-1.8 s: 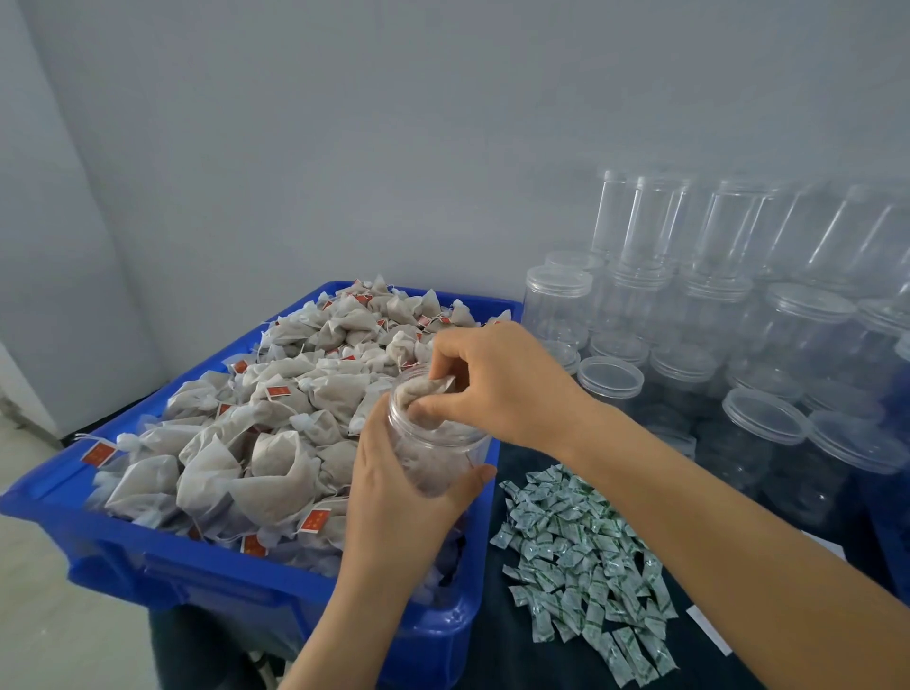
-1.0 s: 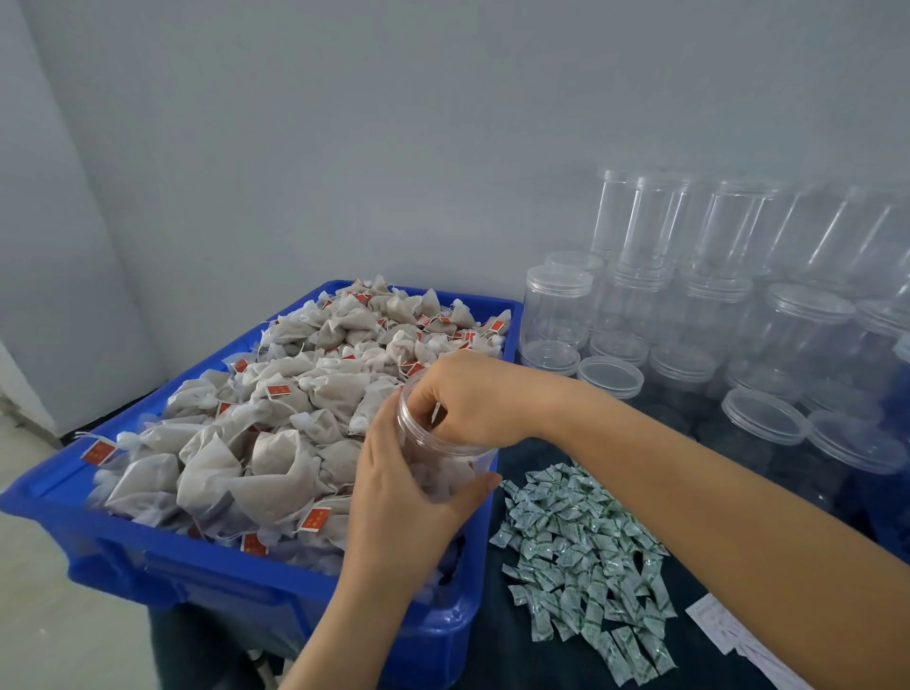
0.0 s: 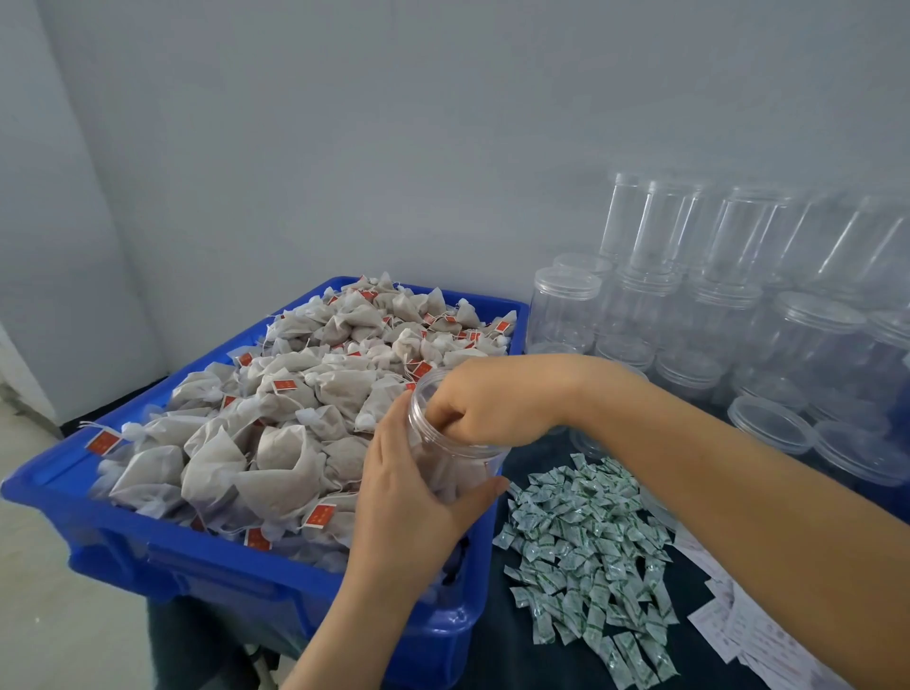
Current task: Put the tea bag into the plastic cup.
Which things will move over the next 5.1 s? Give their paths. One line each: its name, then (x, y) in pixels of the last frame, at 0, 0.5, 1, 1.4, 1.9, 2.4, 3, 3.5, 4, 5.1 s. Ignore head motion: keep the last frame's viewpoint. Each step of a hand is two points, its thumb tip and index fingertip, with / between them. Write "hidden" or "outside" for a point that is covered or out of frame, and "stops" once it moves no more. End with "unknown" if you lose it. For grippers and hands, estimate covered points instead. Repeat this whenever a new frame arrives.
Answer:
white tea bag: hidden hidden (383, 405) (390, 400) (425, 372) (462, 314) (467, 380) (438, 407) (443, 432) (454, 450)
left hand: (511, 487)/(420, 385) (511, 494)/(430, 390) (511, 496)/(439, 388) (515, 499)/(441, 387) (515, 496)/(439, 389) (516, 498)/(435, 390) (505, 483)/(419, 390) (504, 483)/(424, 391) stops
right hand: (440, 424)/(430, 453) (447, 335)/(431, 341) (398, 420)/(370, 376) (404, 435)/(387, 406) (419, 398)/(427, 383) (451, 328)/(446, 306) (458, 395)/(446, 367) (431, 400)/(434, 389) (448, 407)/(435, 411) (468, 398)/(427, 405)

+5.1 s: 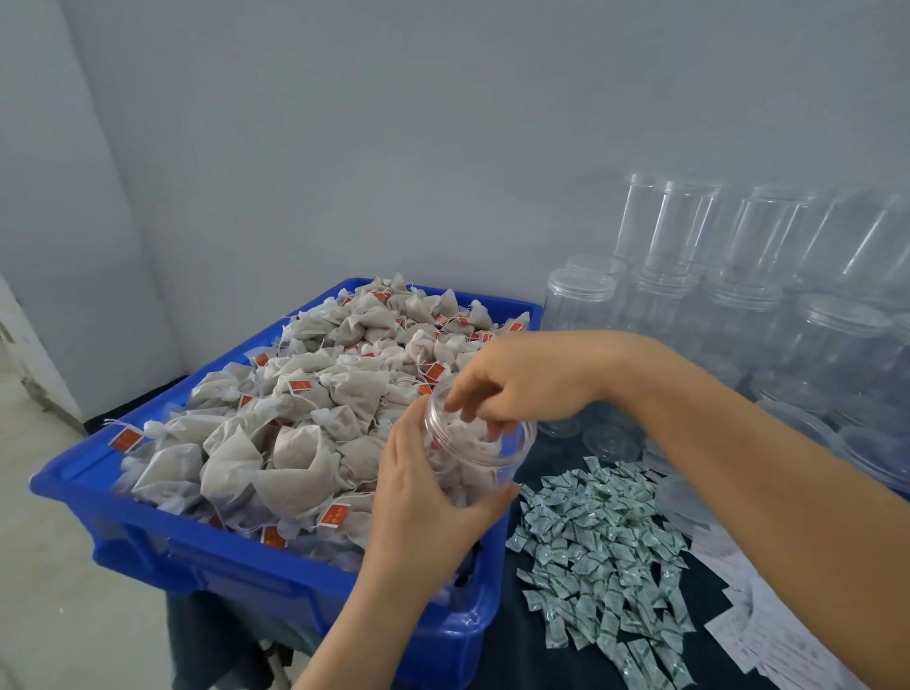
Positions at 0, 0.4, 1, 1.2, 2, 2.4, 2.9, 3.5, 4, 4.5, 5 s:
white tea bag: hidden hidden (471, 364) (475, 363) (487, 316) (476, 291) (432, 325) (468, 402) (463, 432) (462, 459) (461, 475)
right hand: (480, 401)/(440, 407) (492, 345)/(479, 348) (475, 383)/(462, 352) (475, 377)/(471, 359) (473, 326)/(475, 315) (475, 308)/(471, 287) (427, 347)/(432, 319) (465, 411)/(463, 374) (456, 437)/(444, 432) (458, 445)/(437, 466) (452, 453)/(451, 464)

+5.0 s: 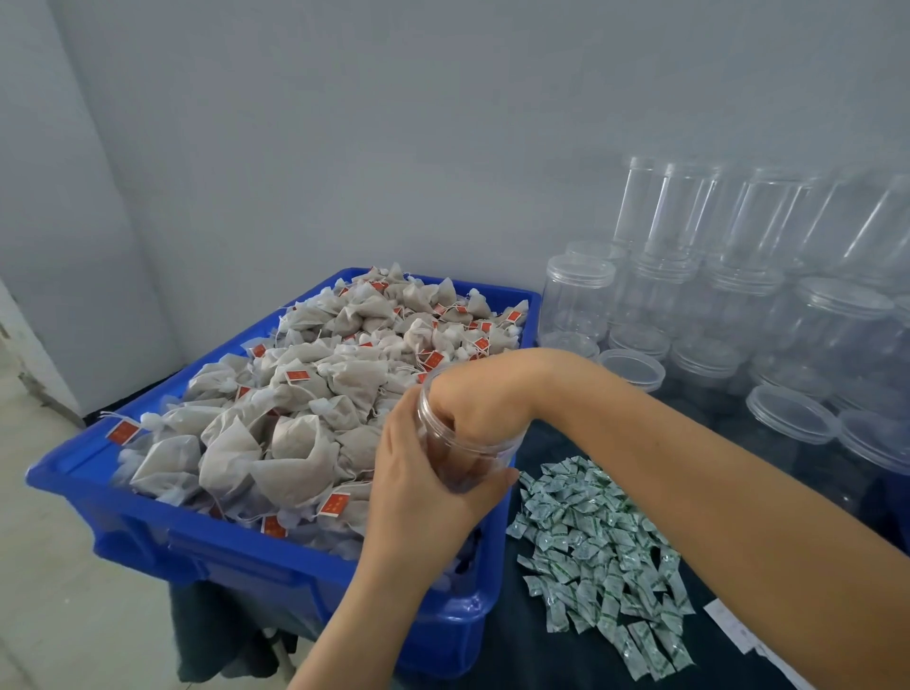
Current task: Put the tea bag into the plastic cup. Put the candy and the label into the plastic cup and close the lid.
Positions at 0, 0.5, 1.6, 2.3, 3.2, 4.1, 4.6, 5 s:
clear plastic cup: (466, 437) (475, 442) (655, 540) (646, 571) (697, 583) (711, 596) stops
small green candy packet: hidden hidden hidden (684, 505) (678, 627) (688, 644) stops
left hand: (517, 481)/(435, 381) (525, 486)/(445, 380) (721, 625)/(631, 481) (708, 656)/(619, 511) (755, 675)/(663, 521) outside/(682, 537) outside/(675, 538) outside/(668, 536)
right hand: (451, 440)/(450, 451) (462, 458)/(455, 469) (628, 508)/(627, 520) (678, 504)/(692, 506) (817, 496)/(801, 490) (799, 561)/(795, 541) (804, 552)/(790, 527) (808, 554)/(812, 555)

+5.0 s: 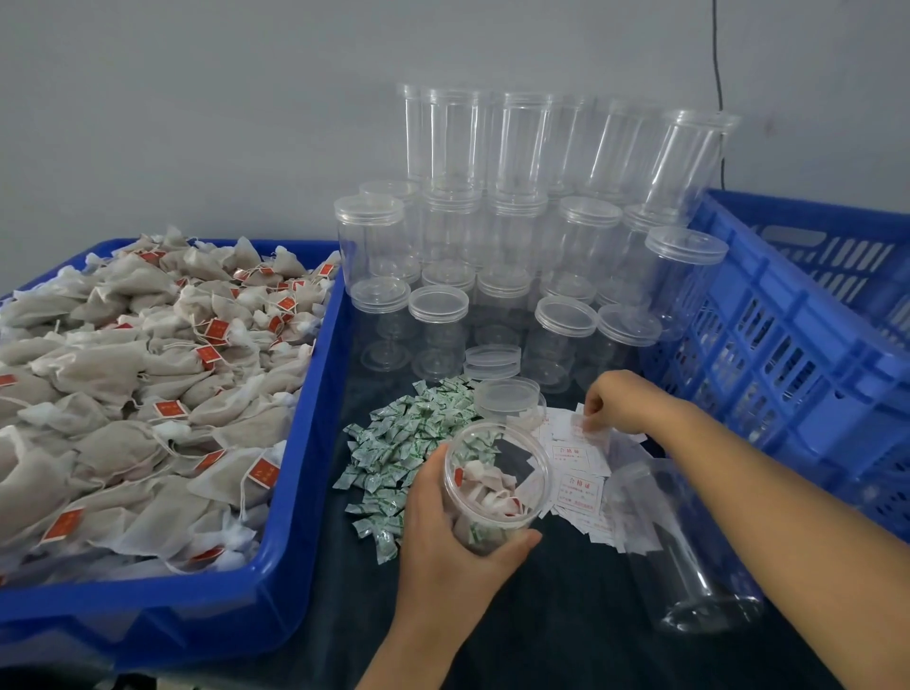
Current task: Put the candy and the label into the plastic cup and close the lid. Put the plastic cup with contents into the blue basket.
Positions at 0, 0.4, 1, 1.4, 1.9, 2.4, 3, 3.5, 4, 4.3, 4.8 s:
clear plastic cup: (495, 488) (498, 476) (509, 474) (511, 471) (502, 476) (588, 374) (904, 281) hidden hidden hidden hidden
small green candy packet: (478, 534) (483, 521) (495, 524) (499, 522) (539, 475) (596, 409) hidden hidden hidden hidden hidden
white paper label: (590, 427) (563, 370) (514, 483) (517, 487) (511, 489) hidden hidden hidden hidden hidden hidden
left hand: (540, 552)/(460, 444) (544, 535)/(470, 433) (550, 528)/(484, 428) (555, 530)/(487, 426) (558, 531)/(481, 423) (601, 501)/(499, 392) (599, 480)/(559, 403) (602, 458)/(563, 385) (622, 475)/(585, 408) (637, 505)/(596, 437) (584, 526)/(554, 461)
right hand: (585, 426)/(588, 426) (549, 365)/(555, 371) (490, 483)/(494, 469) (498, 430)/(498, 420) (488, 540)/(443, 409) (583, 416)/(517, 290) (888, 280)/(908, 225) unknown

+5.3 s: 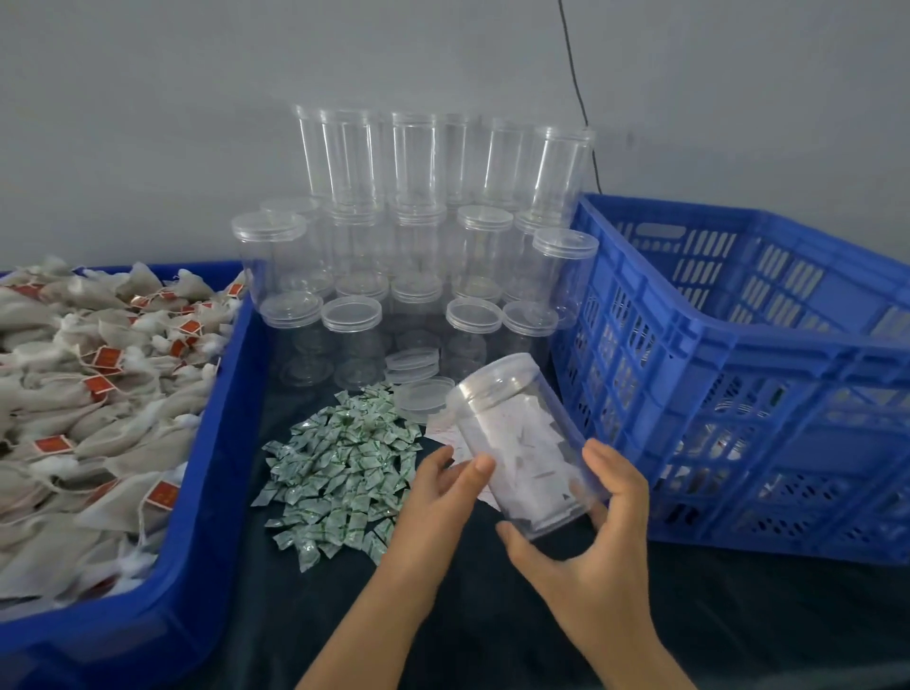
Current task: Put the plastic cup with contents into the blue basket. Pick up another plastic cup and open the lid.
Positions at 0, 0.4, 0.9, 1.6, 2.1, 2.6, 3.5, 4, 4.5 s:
clear plastic cup: (523, 448) (426, 458) (387, 433) (403, 451) (396, 449) (384, 448) (386, 465) (381, 447) (379, 432)
clear plastic lid: (492, 384) (416, 398) (455, 415) (451, 427) (456, 439) (446, 436) (442, 444) (444, 436) (452, 372)
left hand: (498, 454)/(467, 444) (480, 456)/(410, 413) (432, 468)/(405, 393) (462, 483)/(423, 387) (425, 510)/(413, 420) (430, 506)/(408, 414) (439, 510)/(418, 400) (418, 506)/(405, 414) (419, 478)/(370, 380)
right hand: (498, 534)/(582, 445) (456, 499)/(476, 444) (412, 360)/(439, 373) (425, 446)/(410, 380) (461, 388)/(464, 374) (439, 472)/(418, 389) (461, 440)/(409, 435) (415, 432)/(423, 400) (442, 402)/(427, 340)

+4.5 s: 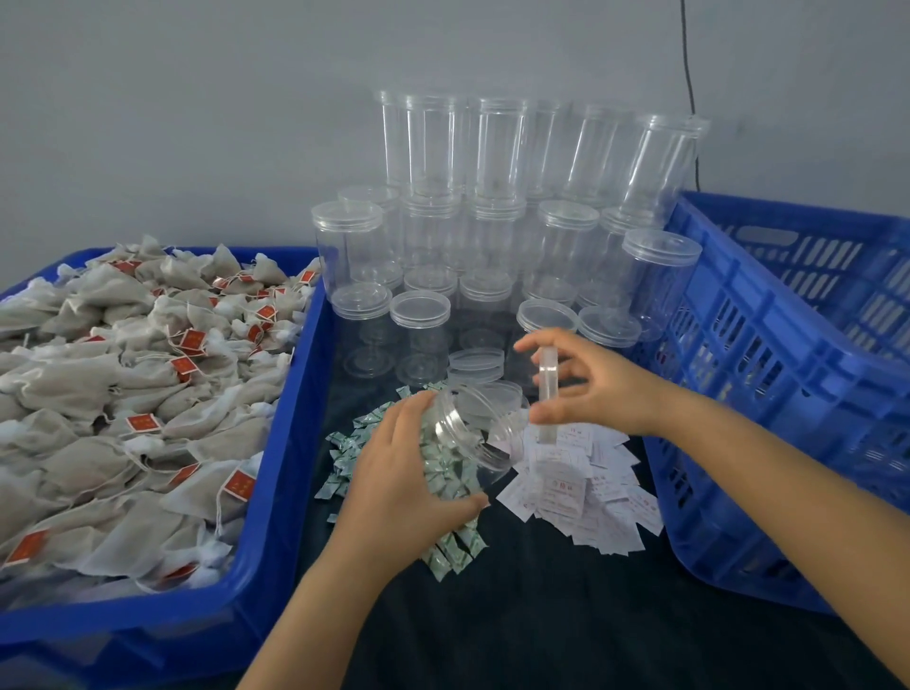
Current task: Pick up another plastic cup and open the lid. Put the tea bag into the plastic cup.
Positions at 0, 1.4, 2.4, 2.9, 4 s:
clear plastic cup: (452, 444) (242, 369) (174, 371) (174, 370) (209, 385)
clear plastic lid: (547, 394) (464, 355) (423, 346) (423, 346) hidden
white tea bag: hidden hidden hidden (249, 365) (203, 382)
left hand: (492, 497)/(446, 387) (312, 413)/(208, 321) (252, 415)/(117, 342) (254, 414)/(120, 336) (275, 423)/(156, 337)
right hand: (527, 422)/(511, 350) (466, 341)/(470, 347) (265, 388)/(270, 391) (258, 381)/(261, 382) (131, 361)/(158, 368)

